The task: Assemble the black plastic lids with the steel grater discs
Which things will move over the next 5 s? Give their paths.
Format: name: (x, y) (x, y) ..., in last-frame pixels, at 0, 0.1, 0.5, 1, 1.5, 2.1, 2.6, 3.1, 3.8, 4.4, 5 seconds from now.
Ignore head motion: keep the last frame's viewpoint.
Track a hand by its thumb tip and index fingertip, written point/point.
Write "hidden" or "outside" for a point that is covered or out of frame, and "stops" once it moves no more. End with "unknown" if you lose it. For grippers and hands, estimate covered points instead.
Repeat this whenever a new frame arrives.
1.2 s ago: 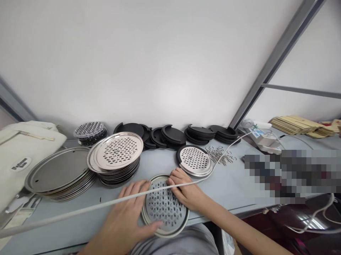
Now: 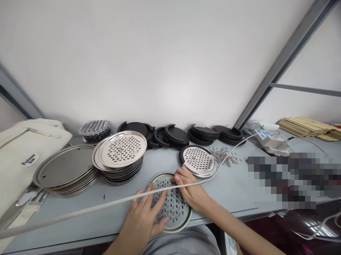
steel tray with toothed grater insert: (169, 203) (169, 203) (168, 202) (167, 201) (167, 200) (167, 200) (167, 199) (167, 199) (167, 197) (168, 196) (169, 185)
left hand: (161, 210)/(167, 190) (161, 209)/(168, 191) (160, 210)/(167, 192) (157, 208)/(162, 190) (155, 207)/(160, 188) (155, 206)/(152, 182) (155, 207)/(152, 182) (155, 206)/(152, 181) (152, 202)/(151, 180) (154, 205)/(162, 186) (153, 193)/(162, 176)
right hand: (176, 177)/(174, 186) (176, 178)/(173, 186) (171, 188)/(162, 187) (171, 191)/(159, 185) (170, 192)/(161, 188) (167, 202)/(158, 186) (179, 224)/(158, 184) (183, 217)/(157, 186) (171, 184)/(160, 173) (183, 176)/(183, 180) (191, 172)/(187, 178)

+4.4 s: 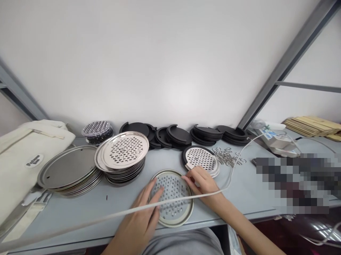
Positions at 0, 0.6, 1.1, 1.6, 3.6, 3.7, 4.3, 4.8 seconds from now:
steel tray with toothed grater insert: (172, 198) (169, 187) (166, 191) stops
shiny perforated steel grater disc: (125, 149) (125, 149) (124, 149) hidden (171, 173) (169, 176) (167, 186) (167, 187)
left hand: (157, 207)/(165, 188) (156, 195)/(165, 178) (137, 159)/(141, 156) unknown
right hand: (186, 177)/(187, 182) (194, 173)/(191, 180) (196, 173)/(188, 168) (195, 172)/(189, 168) unknown

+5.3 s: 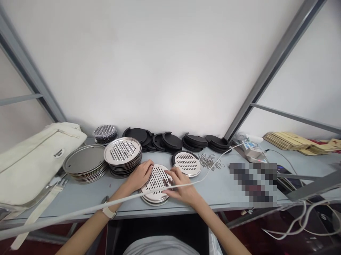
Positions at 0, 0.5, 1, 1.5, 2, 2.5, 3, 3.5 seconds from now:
black plastic lid: (172, 140) (172, 140) (172, 140) (172, 140) (172, 140) (172, 140) (171, 139) (164, 137)
left hand: (152, 166)/(155, 168) (152, 166)/(155, 168) (155, 170)/(159, 167) (158, 175)/(164, 164) (157, 174)/(162, 164) (171, 171)/(176, 164) (167, 168)/(170, 161) (154, 148)/(159, 148)
right hand: (163, 192)/(164, 171) (160, 207)/(159, 176) (160, 209)/(157, 178) (165, 189)/(158, 174) (166, 186)/(159, 172) (173, 162)/(169, 153) (169, 145)/(167, 143) (164, 153)/(160, 147)

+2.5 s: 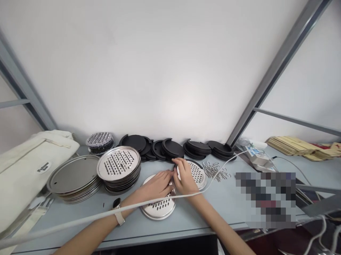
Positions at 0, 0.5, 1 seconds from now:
black plastic lid: (173, 148) (172, 146) (165, 145)
left hand: (174, 185)/(179, 176) (170, 181)/(173, 172) (155, 158)/(160, 157)
right hand: (175, 174)/(171, 164) (170, 154)/(168, 151) (166, 163)/(161, 156)

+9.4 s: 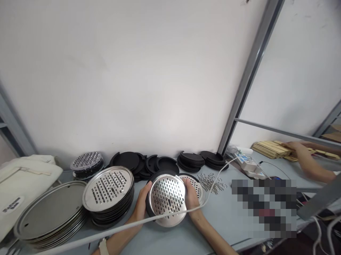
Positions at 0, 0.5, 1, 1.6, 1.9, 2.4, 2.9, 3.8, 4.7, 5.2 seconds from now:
shiny perforated steel grater disc: (168, 200) (170, 192) (169, 216) (165, 227) (159, 219) (162, 223) (159, 215) stops
black plastic lid: (164, 196) (166, 192) (164, 211) (163, 219) (157, 213) (159, 216) (157, 210) (157, 209) hidden hidden
small metal wire clip: hidden hidden hidden hidden hidden hidden hidden (200, 180) (161, 185) (162, 184)
left hand: (151, 182)/(161, 183) (155, 187)/(158, 186) (153, 193)/(157, 194) (155, 194)/(155, 201) (152, 193)/(153, 195) (165, 206)/(171, 195) (156, 197)/(165, 193) (154, 194)/(162, 195) (162, 186)/(161, 183) (160, 185)/(158, 184)
right hand: (188, 178)/(177, 185) (205, 174)/(203, 175) (204, 178)/(203, 178) (205, 178)/(204, 177) (203, 177)/(201, 177) (199, 179)/(199, 180) (202, 177)/(200, 177) (199, 180)/(199, 182) (159, 185)/(160, 187) (165, 179)/(164, 179)

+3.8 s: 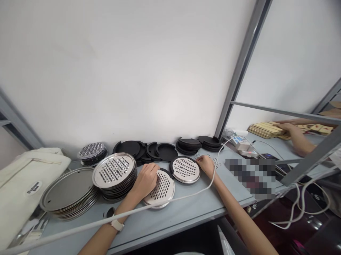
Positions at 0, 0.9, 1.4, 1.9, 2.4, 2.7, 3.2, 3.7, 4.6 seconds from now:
small metal wire clip: (197, 160) (160, 165) (161, 164) (159, 164) (158, 164) (157, 164) (159, 164) (157, 165) (157, 167)
left hand: (155, 173)/(161, 173) (160, 165)/(160, 163) (159, 165)/(157, 165) (157, 164)/(156, 164) (157, 164)/(155, 163) (155, 163)/(155, 162) (160, 166)/(161, 164) (159, 165)/(159, 165) (157, 165)/(158, 165)
right hand: (196, 161)/(196, 162) (158, 164)/(159, 166) (163, 160)/(162, 160) (162, 161)/(163, 160) (161, 162)/(161, 160) (160, 163)/(161, 164) (161, 162)/(158, 167) (159, 164)/(158, 166) (158, 166)/(157, 166)

